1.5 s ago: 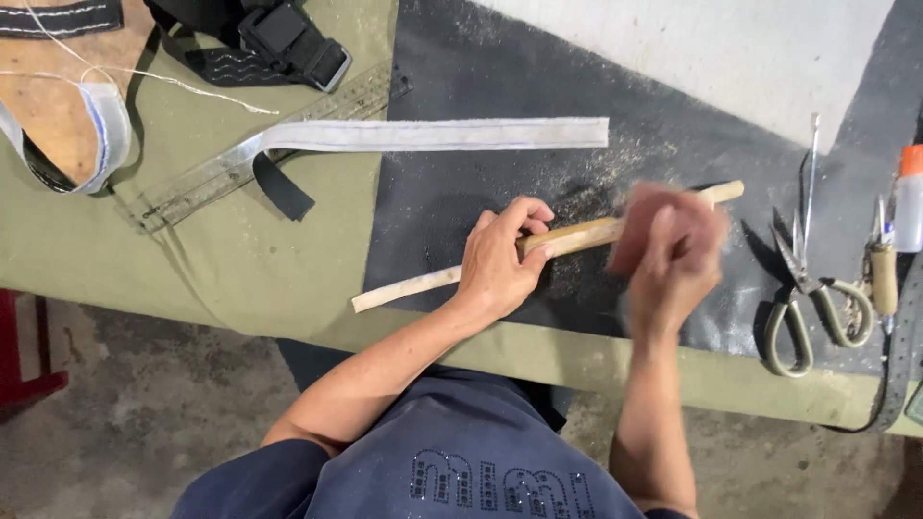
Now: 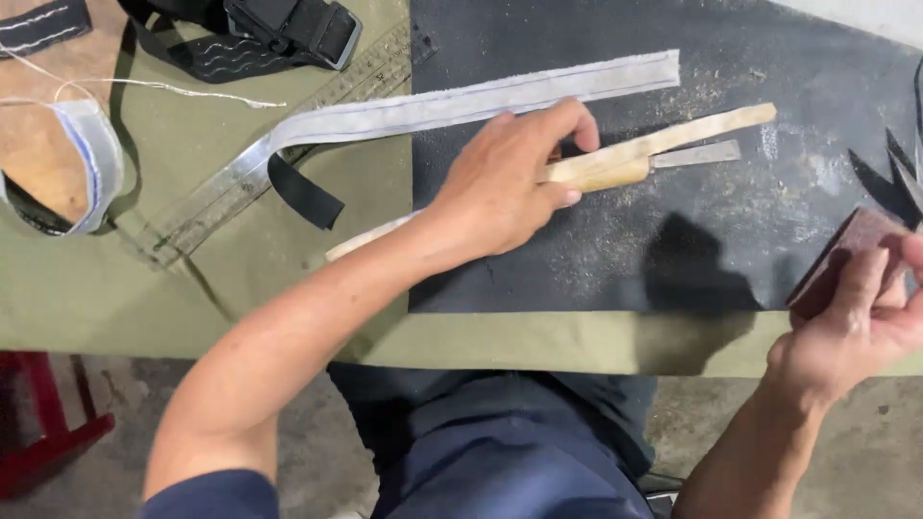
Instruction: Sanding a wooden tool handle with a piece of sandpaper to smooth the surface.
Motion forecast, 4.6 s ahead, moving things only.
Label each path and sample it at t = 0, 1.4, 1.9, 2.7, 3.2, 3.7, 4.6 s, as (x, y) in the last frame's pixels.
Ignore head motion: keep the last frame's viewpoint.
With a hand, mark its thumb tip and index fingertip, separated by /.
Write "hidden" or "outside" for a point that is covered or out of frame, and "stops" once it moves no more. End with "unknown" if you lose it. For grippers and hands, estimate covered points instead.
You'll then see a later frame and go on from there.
reddish-brown sandpaper piece: (848, 262) (700, 236) (790, 196) (719, 222) (721, 205) (755, 204) (718, 196)
long narrow beige strip: (555, 173) (637, 244) (641, 243) (644, 245) (630, 252) (585, 266) (570, 271)
wooden-handled flat blade tool: (623, 172) (685, 223) (693, 218) (689, 230) (701, 228) (683, 225) (668, 224)
left hand: (573, 196)/(581, 158) (637, 250)/(623, 225) (626, 247)/(621, 216) (625, 252)/(620, 219) (625, 256)/(623, 226) (579, 279)/(577, 248) (619, 248)/(617, 220)
right hand: (879, 253)/(899, 247) (696, 233)/(729, 193) (792, 190)/(829, 161) (708, 224)/(705, 198) (688, 208)/(705, 176) (738, 203)/(769, 173) (694, 196)/(725, 165)

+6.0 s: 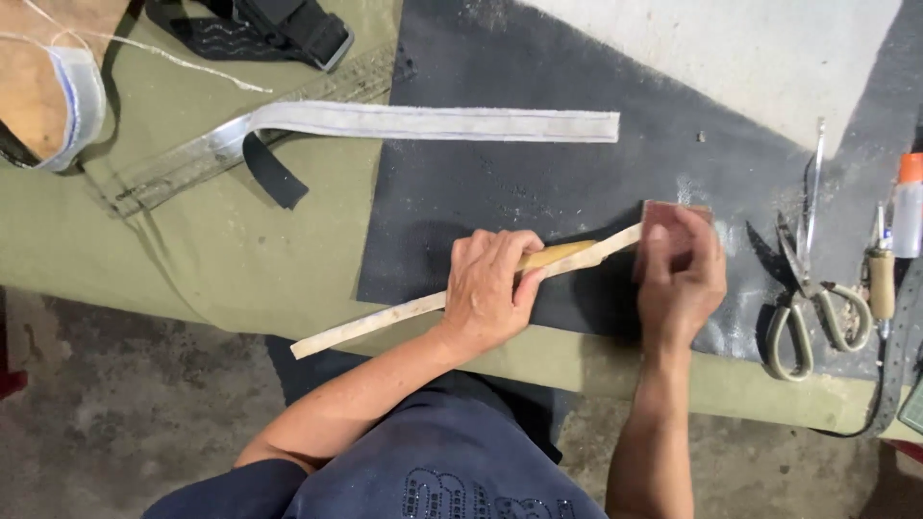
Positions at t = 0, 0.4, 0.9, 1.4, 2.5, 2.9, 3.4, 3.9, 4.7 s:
reddish-brown sandpaper piece: (672, 238) (693, 247) (676, 253) (664, 239) (688, 266) (597, 259) (603, 264) (622, 257) (606, 278)
long narrow beige strip: (498, 284) (499, 287) (457, 291) (459, 297) (504, 273) (511, 292) (515, 285) (516, 287) (528, 275)
left hand: (544, 271)/(537, 247) (543, 271)/(528, 249) (502, 277)/(490, 244) (561, 292)/(555, 242) (548, 264)/(557, 245) (535, 277)/(542, 232) (533, 275)/(538, 230) (535, 275)/(539, 230) (538, 269)/(539, 223)
right hand: (655, 230)/(678, 210) (676, 234)/(702, 218) (661, 245)/(686, 227) (652, 231)/(676, 210) (695, 259)/(714, 239) (582, 255)/(602, 234) (595, 249)/(593, 231) (620, 245)/(619, 230) (599, 271)/(614, 245)

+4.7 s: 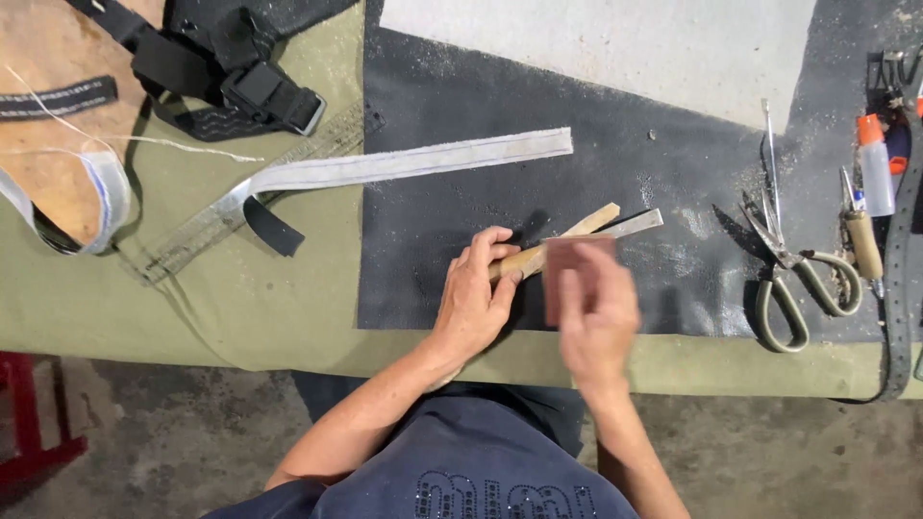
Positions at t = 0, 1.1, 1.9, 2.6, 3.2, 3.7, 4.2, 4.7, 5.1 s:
reddish-brown sandpaper piece: (577, 277) (564, 249) (620, 229) (635, 222) (594, 233) (586, 242) (601, 228) (582, 241) (549, 260)
left hand: (516, 278)/(510, 236) (526, 282)/(513, 244) (530, 285)/(516, 250) (527, 283)/(520, 254) (529, 284)/(521, 254) (524, 288)/(513, 252) stops
right hand: (570, 272)/(579, 246) (556, 245)/(565, 232) (611, 222)/(624, 208) (630, 208)/(637, 196) (582, 225)/(591, 212) (575, 234)/(583, 220) (593, 219)/(595, 208) (576, 232)/(582, 220) (540, 254)/(544, 240)

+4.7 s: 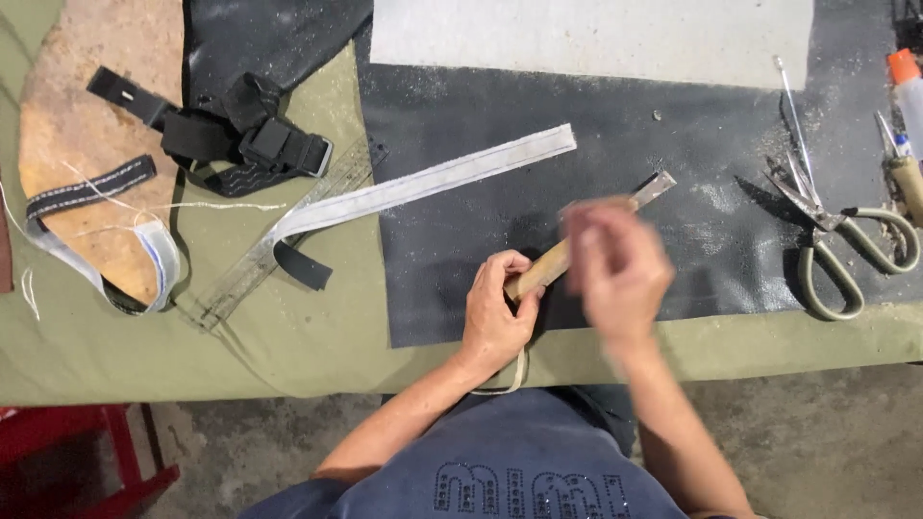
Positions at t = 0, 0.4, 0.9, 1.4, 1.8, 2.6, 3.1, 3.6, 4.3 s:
reddish-brown sandpaper piece: (594, 238) (566, 260) (652, 209) (568, 260) (578, 251) (640, 209) (568, 261) (636, 214) (611, 223)
right hand: (587, 229)/(591, 217) (555, 255)/(557, 241) (647, 195)/(650, 180) (558, 258)/(562, 243) (564, 242)/(568, 229) (634, 196)/(635, 184) (555, 255)/(556, 243) (631, 200)/(631, 188) (611, 209)/(613, 197)

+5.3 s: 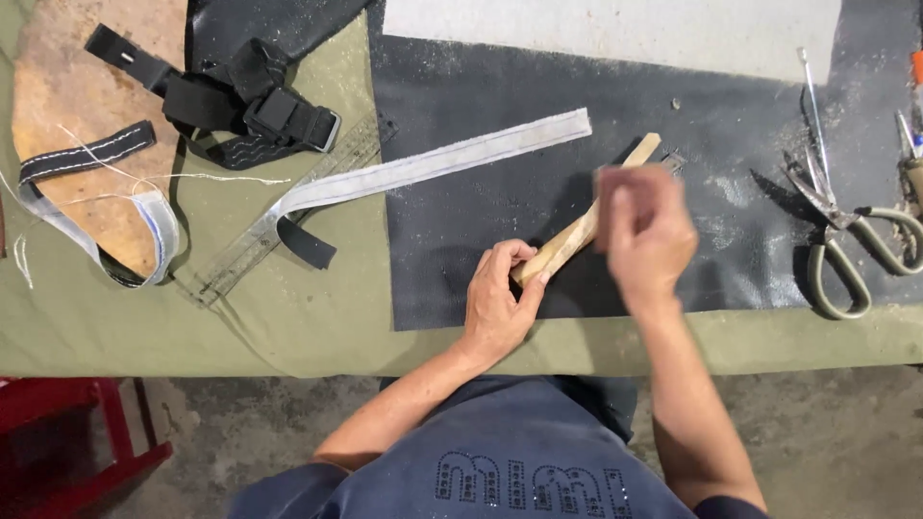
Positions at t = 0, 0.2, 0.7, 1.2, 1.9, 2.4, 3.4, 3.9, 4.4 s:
reddish-brown sandpaper piece: (629, 205) (577, 247) (639, 203) (600, 230) (573, 269) (595, 247) (594, 248) (614, 243) (609, 234)
long narrow beige strip: (535, 285) (535, 281) (535, 284) (533, 280) (531, 287) (534, 286) (529, 275) (497, 286) (483, 290)
left hand: (544, 276)/(528, 258) (542, 274)/(528, 257) (542, 274)/(530, 258) (540, 273)/(528, 259) (536, 281)/(528, 257) (543, 280)/(529, 259) (544, 273)/(560, 248) (514, 282)/(525, 259) (555, 258)/(557, 239)
right hand: (618, 189)/(631, 172) (568, 236)/(611, 201) (652, 182)/(685, 159) (618, 216)/(655, 192) (602, 261)/(573, 249) (624, 237)/(577, 222) (579, 260)/(594, 215) (598, 252)/(612, 211) (595, 240)/(602, 205)

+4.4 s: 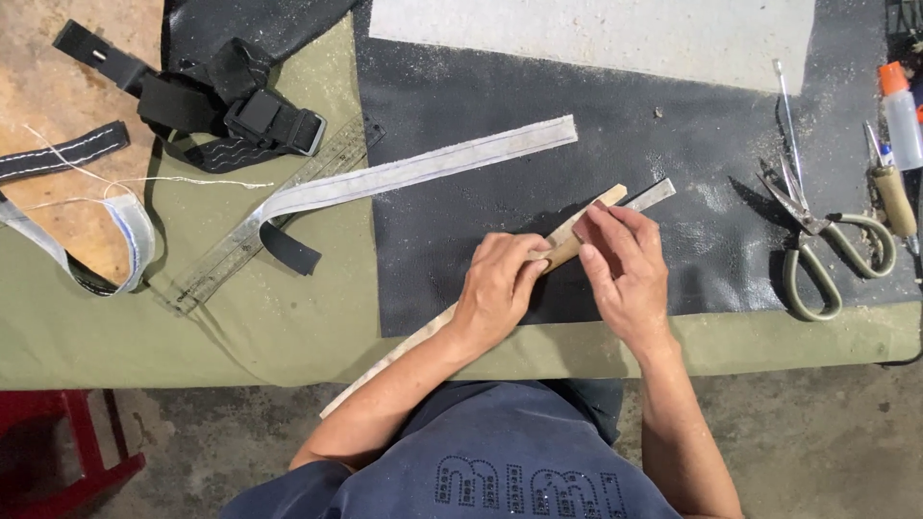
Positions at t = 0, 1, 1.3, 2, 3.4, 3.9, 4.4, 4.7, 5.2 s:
reddish-brown sandpaper piece: (597, 239) (295, 466) (257, 494) (571, 260) (608, 232) (614, 228) (577, 256) (570, 253) (606, 238)
long narrow beige strip: (473, 296) (498, 292) (500, 287) (487, 302) (499, 297) stops
left hand: (544, 263)/(546, 245) (545, 272)/(555, 262) (547, 273)/(552, 254) (543, 280)/(537, 250) (544, 277)/(528, 247) (536, 279)/(517, 252) (533, 286)/(515, 262) stops
right hand: (584, 246)/(590, 211) outside outside (556, 267)/(566, 239) (586, 246)/(591, 223) (600, 234)/(603, 212) (559, 270)/(554, 247) (556, 271)/(550, 250) (587, 248)/(583, 226)

